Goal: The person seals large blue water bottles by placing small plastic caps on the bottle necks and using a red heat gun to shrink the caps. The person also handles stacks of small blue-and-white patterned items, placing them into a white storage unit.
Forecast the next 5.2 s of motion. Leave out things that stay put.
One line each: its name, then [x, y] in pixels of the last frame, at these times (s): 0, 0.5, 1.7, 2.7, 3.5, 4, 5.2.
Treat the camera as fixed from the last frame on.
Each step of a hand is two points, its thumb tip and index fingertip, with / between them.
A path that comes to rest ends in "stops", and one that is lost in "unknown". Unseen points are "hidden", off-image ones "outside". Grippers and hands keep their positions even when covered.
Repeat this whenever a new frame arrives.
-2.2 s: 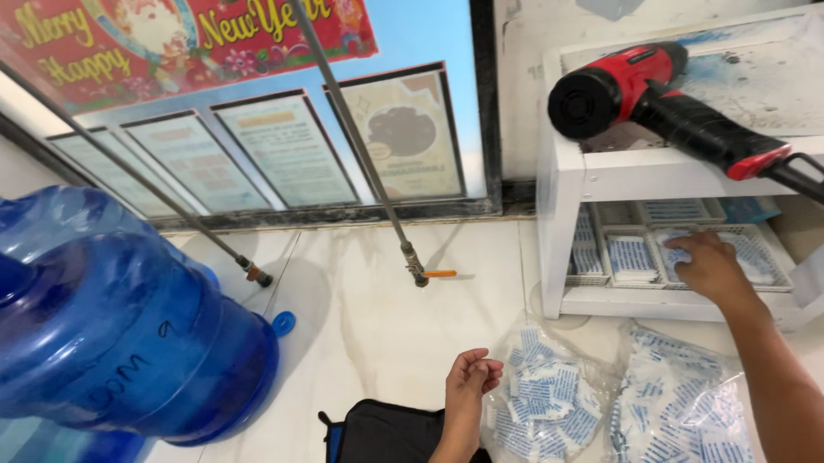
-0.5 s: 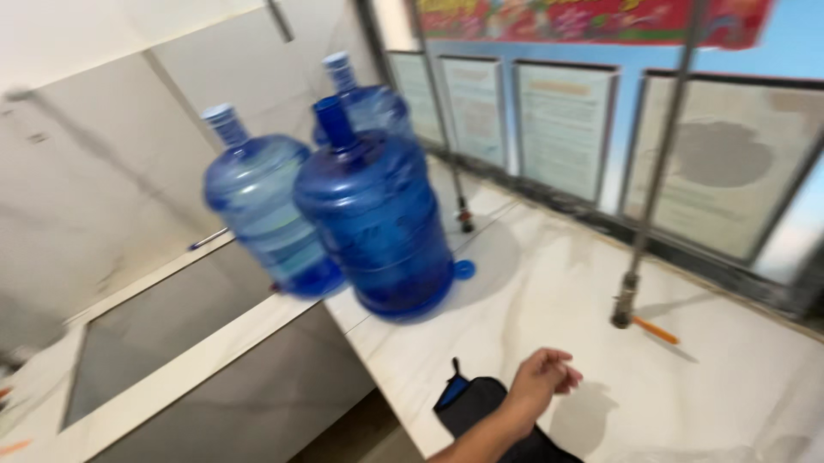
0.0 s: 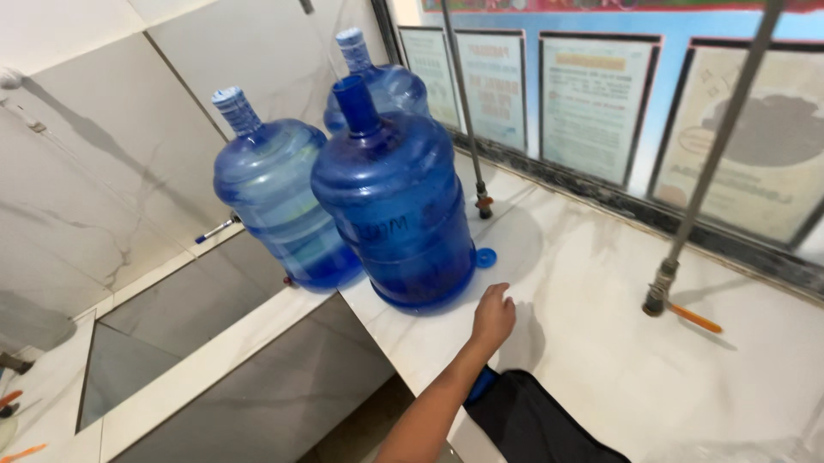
blue plastic bottle cap: [485, 257] hidden [301, 89] [312, 89] [320, 86] [325, 89] [330, 93]
blue-and-white shrink seal sleeve: hidden hidden [528, 242] [511, 260] [509, 260] stops
left hand: [510, 290]/[509, 275] [540, 294]/[545, 274] [276, 72]/[304, 77] [277, 77]/[320, 76] [283, 70]/[331, 72] [289, 73]/[337, 76] [293, 76]/[339, 81]

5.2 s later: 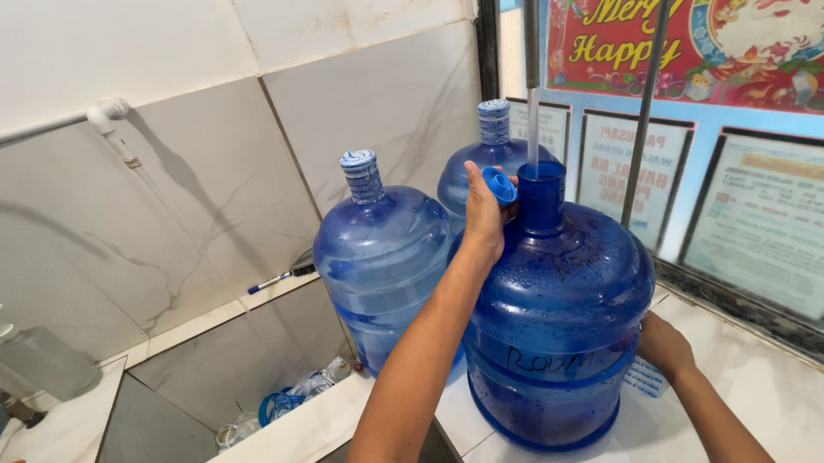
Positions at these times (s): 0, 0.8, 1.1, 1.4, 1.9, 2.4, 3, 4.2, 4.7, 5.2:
blue plastic bottle cap: [500, 184] [497, 189] [495, 188] [500, 169] [582, 181] [554, 180] [507, 178] stops
blue-and-white shrink seal sleeve: [645, 377] [646, 377] [646, 400] [652, 402] [775, 382] [689, 268] [721, 278] [435, 168] [494, 136] [544, 144]
left hand: [466, 163]/[504, 170] [465, 169]/[502, 175] [463, 168]/[500, 172] [477, 145]/[505, 147] [589, 188]/[576, 178] [587, 206]/[569, 196] [674, 283]/[693, 282] [436, 156]/[437, 157] [491, 124]/[484, 136] [552, 154]/[544, 145]
right hand: [612, 330]/[627, 315] [632, 332]/[632, 326] [636, 358]/[635, 322] [640, 358]/[642, 325] [772, 311]/[753, 297] [710, 259]/[704, 231] [750, 312]/[765, 305] unknown

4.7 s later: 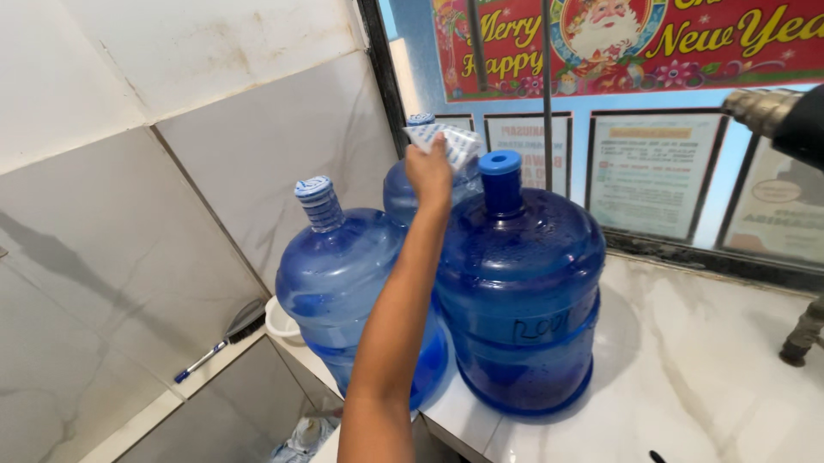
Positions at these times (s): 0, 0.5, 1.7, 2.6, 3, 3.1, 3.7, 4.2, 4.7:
blue-and-white shrink seal sleeve: [445, 141] [478, 144] [501, 156] [494, 176] [494, 187] [495, 187] [493, 190] stops
red and black heat gun: hidden [807, 170] [769, 143] [745, 156] [754, 166] [756, 175] [723, 253] [715, 265] [703, 285]
left hand: [443, 130]/[435, 143] [505, 147]/[493, 141] [549, 168]/[506, 151] [539, 189]/[505, 168] [518, 201]/[522, 169] [513, 202]/[520, 168] [507, 207]/[497, 177] [479, 209]/[476, 178] [464, 169]/[489, 175]

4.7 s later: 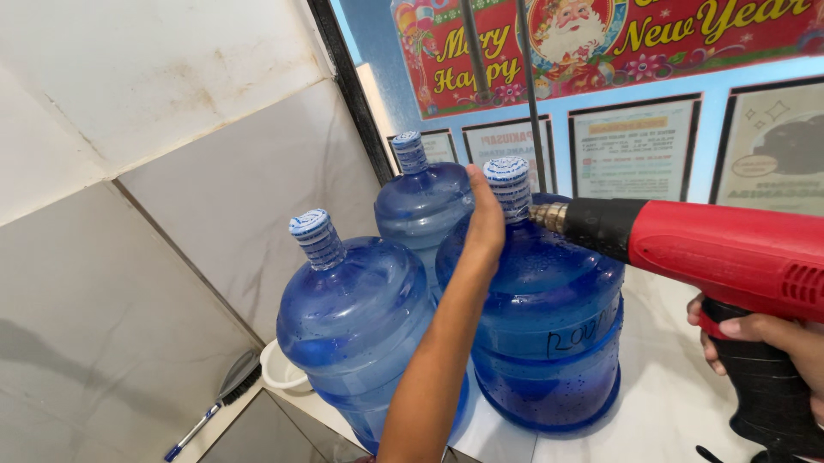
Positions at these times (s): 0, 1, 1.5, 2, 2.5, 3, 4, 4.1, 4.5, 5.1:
red and black heat gun: [731, 257] [750, 228] outside outside outside outside stops
left hand: [470, 172]/[490, 177] [513, 164]/[522, 147] [519, 161]/[516, 159] outside outside outside outside outside outside outside
right hand: [719, 325]/[707, 310] [737, 296]/[704, 279] outside/[795, 309] outside outside outside outside outside outside outside

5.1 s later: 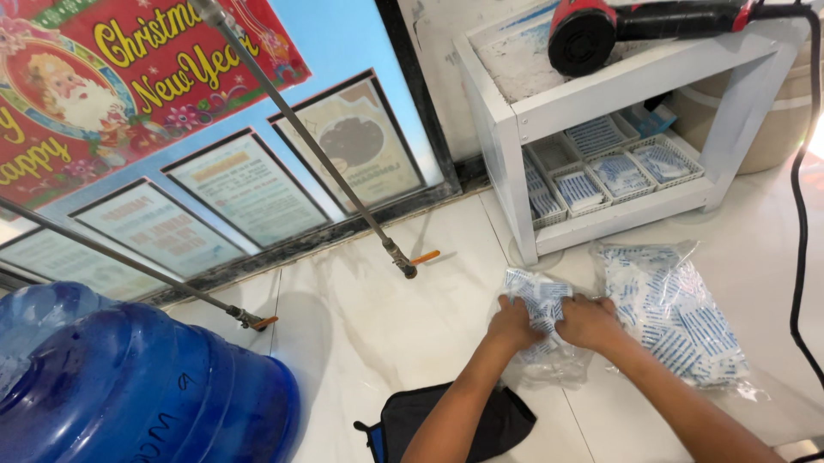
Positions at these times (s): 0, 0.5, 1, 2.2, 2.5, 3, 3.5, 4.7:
left hand: [537, 337]/[518, 303] [531, 329]/[521, 291] [538, 325]/[524, 300] [531, 323]/[507, 293] [530, 319]/[518, 289] [524, 323]/[525, 305] [524, 312]/[522, 290] [525, 322]/[521, 294]
right hand: [554, 326]/[563, 309] [548, 315]/[554, 294] [539, 314]/[550, 292] [561, 313]/[563, 288] [554, 310]/[552, 291] [542, 324]/[537, 297] [548, 308]/[547, 280] [541, 320]/[548, 291]

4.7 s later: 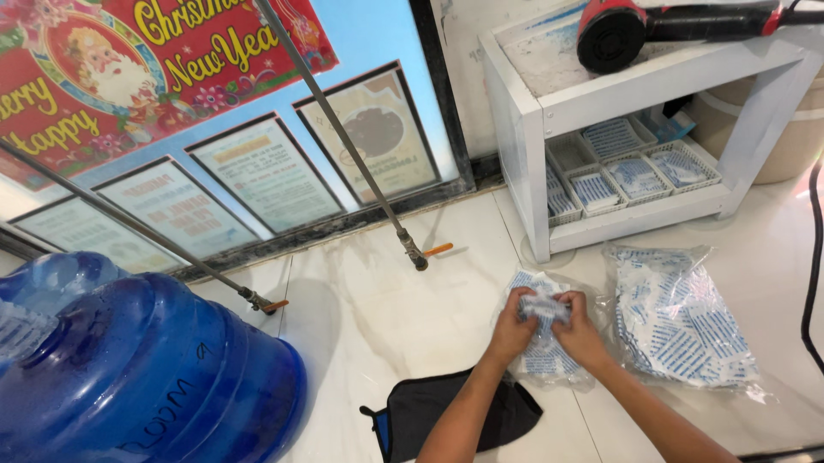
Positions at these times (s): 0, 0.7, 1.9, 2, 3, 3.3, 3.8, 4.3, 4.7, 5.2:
bunch of blue-and-white seals: [545, 307] [541, 304] [551, 303] [552, 303] [548, 298] [547, 298] [544, 295] [539, 295] [539, 292] [533, 289]
left hand: [534, 316]/[532, 288] [536, 306]/[531, 281] [548, 298]/[544, 285] [546, 298]/[543, 284] [542, 294]/[545, 284] [541, 295]/[541, 285] [540, 294]/[541, 282] [532, 293]/[529, 282] stops
right hand: [550, 314]/[558, 286] [549, 320]/[554, 296] [566, 291]/[559, 286] [570, 288]/[562, 283] [581, 284]/[569, 277] [566, 286]/[562, 277] [563, 285]/[561, 281] [562, 292]/[561, 280] [568, 292]/[562, 278] [553, 298]/[548, 286]

